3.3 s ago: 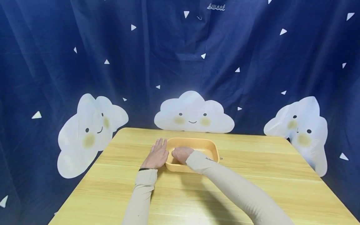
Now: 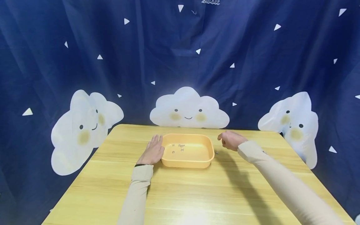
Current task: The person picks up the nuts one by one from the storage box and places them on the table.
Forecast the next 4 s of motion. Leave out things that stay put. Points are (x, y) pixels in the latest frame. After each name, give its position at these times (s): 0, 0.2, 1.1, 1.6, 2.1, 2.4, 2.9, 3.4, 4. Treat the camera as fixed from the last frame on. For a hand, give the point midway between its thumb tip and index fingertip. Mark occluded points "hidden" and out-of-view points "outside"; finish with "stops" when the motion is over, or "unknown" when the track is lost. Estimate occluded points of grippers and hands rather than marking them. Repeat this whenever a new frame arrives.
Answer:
right hand: (221, 144) (222, 148) (220, 155) (222, 154) (221, 154) (221, 154) (221, 154) (221, 153) (218, 152)

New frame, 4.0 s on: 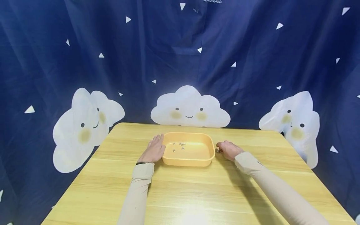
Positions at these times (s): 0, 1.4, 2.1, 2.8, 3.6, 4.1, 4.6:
right hand: (219, 151) (219, 132) (194, 143) (182, 149) stops

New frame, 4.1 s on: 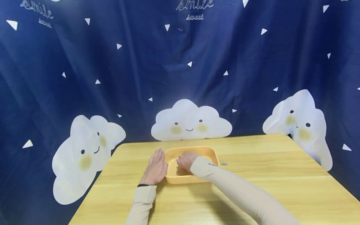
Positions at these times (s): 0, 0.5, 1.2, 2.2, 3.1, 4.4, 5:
right hand: (183, 167) (183, 166) (187, 165) (201, 160) (214, 155) (231, 158) (230, 161)

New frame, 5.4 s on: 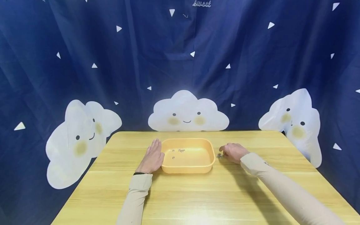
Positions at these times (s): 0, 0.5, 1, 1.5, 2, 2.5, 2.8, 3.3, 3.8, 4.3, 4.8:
right hand: (223, 156) (224, 156) (223, 157) (224, 157) (223, 157) (222, 155) (224, 151) (226, 158) (224, 159) (225, 159) (217, 143)

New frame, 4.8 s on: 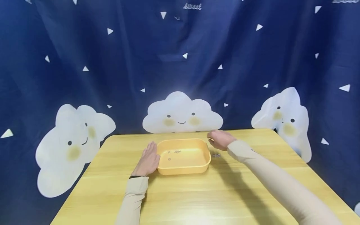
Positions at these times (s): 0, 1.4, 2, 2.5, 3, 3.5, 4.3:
right hand: (211, 143) (165, 157) (166, 160) (165, 159) (166, 160) (165, 159) (170, 159)

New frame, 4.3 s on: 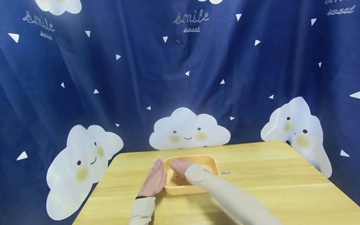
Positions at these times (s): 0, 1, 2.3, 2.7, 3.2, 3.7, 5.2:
right hand: (177, 174) (199, 169) (221, 160) (228, 160) (237, 163) (236, 172) (231, 172)

